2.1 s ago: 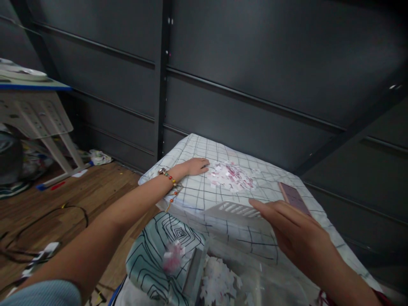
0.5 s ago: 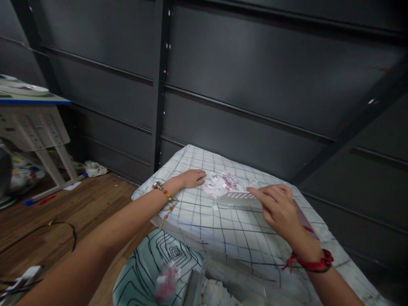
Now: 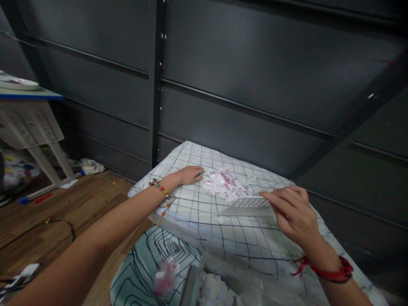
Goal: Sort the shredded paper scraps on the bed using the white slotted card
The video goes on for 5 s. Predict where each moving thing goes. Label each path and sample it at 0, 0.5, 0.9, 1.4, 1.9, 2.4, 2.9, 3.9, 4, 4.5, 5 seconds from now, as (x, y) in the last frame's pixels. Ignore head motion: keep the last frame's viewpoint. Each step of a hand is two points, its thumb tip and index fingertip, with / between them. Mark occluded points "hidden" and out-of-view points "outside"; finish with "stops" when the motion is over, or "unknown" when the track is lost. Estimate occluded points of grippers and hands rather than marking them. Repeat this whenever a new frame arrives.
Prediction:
white slotted card: (249, 207) (258, 220) (271, 226) (250, 189) (249, 190) (243, 193) (243, 196) (255, 203) (259, 208) (269, 217) (265, 215)
small white paper scrap: (221, 219) (225, 232) (230, 234) hidden hidden hidden hidden hidden hidden hidden hidden
right hand: (276, 203)/(257, 195) (283, 215)/(265, 207) (306, 227)/(285, 211) (273, 192)/(258, 180) (271, 194)/(256, 182) (270, 195)/(253, 185) (273, 200)/(255, 189) (284, 206)/(265, 194) (288, 211)/(270, 199) (304, 224)/(284, 209) (299, 223)/(277, 207)

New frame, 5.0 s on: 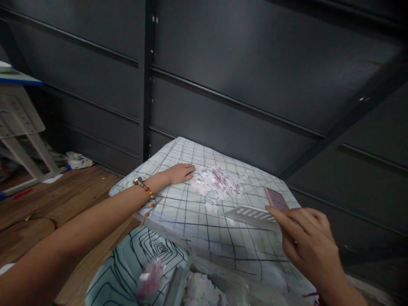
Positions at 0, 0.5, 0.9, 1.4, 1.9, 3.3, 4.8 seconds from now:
white slotted card: (253, 218) (254, 223) (242, 257) (239, 258) (253, 246) (249, 207) (244, 233)
small clump of white paper scraps: (212, 207) (212, 207) (212, 207) (212, 207) (212, 207) (215, 219) (216, 231)
right hand: (287, 227)/(265, 210) (284, 232)/(265, 216) (281, 270)/(256, 243) (276, 283)/(256, 251) (289, 265)/(271, 236) (278, 215)/(265, 204) (280, 241)/(265, 227)

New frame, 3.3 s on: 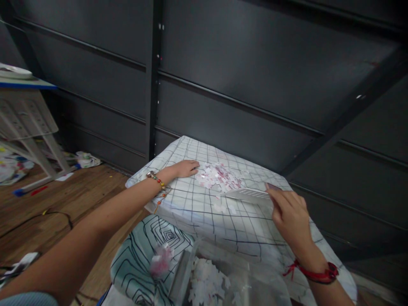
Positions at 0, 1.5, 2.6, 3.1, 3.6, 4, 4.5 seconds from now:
white slotted card: (249, 196) (244, 217) (246, 217) (249, 230) (262, 207) (243, 175) (235, 160)
small clump of white paper scraps: (219, 205) (219, 214) (229, 227) (227, 231) hidden hidden hidden
left hand: (198, 171)/(199, 167) (198, 172)/(198, 167) (203, 216)/(211, 202) (202, 216)/(210, 202) (205, 215)/(211, 202) (201, 163)/(201, 161) (203, 158)/(204, 158)
right hand: (275, 202)/(263, 192) (275, 223)/(262, 211) (278, 211)/(266, 209) (286, 239)/(268, 227) (295, 218)/(281, 206) (262, 178)/(254, 171) (251, 160)/(245, 154)

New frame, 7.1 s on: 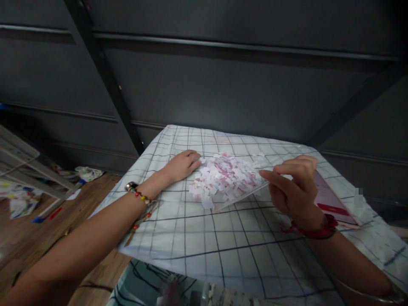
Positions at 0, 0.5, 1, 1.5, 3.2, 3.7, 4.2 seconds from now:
white slotted card: (244, 196) (247, 199) (246, 189) (246, 185) hidden (238, 191) (234, 191)
left hand: (201, 162)/(201, 160) (200, 167)/(196, 157) (198, 166)/(192, 155) (196, 164)/(187, 154) stops

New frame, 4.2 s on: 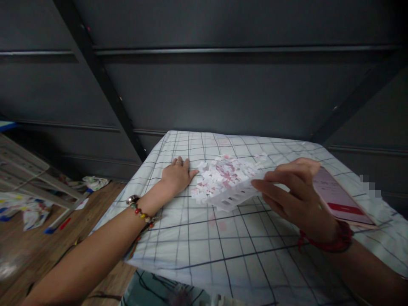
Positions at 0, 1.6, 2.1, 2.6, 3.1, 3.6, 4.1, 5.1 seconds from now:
white slotted card: (237, 195) (240, 191) (235, 197) (243, 203) (246, 192) (250, 187) (244, 199) (242, 195)
right hand: (260, 185)/(251, 185) (261, 185)/(255, 184) (258, 188)/(250, 189) (266, 185)/(258, 186) (267, 183)/(263, 183) (273, 175)/(272, 176) (264, 189)/(258, 190) (266, 184)/(260, 185)

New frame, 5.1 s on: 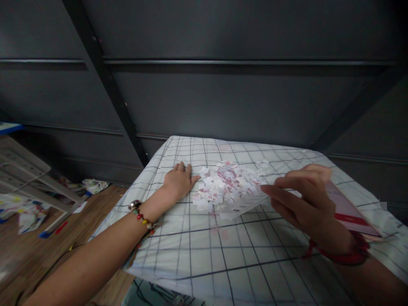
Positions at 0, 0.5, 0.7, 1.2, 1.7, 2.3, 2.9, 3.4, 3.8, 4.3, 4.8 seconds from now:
white slotted card: (245, 202) (246, 209) (251, 205) (259, 203) (264, 253) (265, 272) outside (263, 211) (261, 174) (258, 203) (263, 202)
few white paper scraps: hidden hidden hidden hidden hidden hidden hidden hidden hidden (229, 212) (236, 222)
left hand: (198, 175)/(190, 166) (198, 176)/(190, 166) (198, 175)/(189, 166) (194, 177)/(190, 169) (171, 211)/(174, 191) (168, 210)/(171, 194) (167, 209)/(171, 194) (173, 205)/(172, 198) (199, 162)/(195, 162) (204, 170)/(202, 164) (206, 172)/(202, 165)
right hand: (269, 192)/(263, 193) (269, 194)/(260, 197) (275, 192)/(265, 192) (298, 200)/(281, 195) (318, 269)/(304, 266) (321, 303)/outside unknown

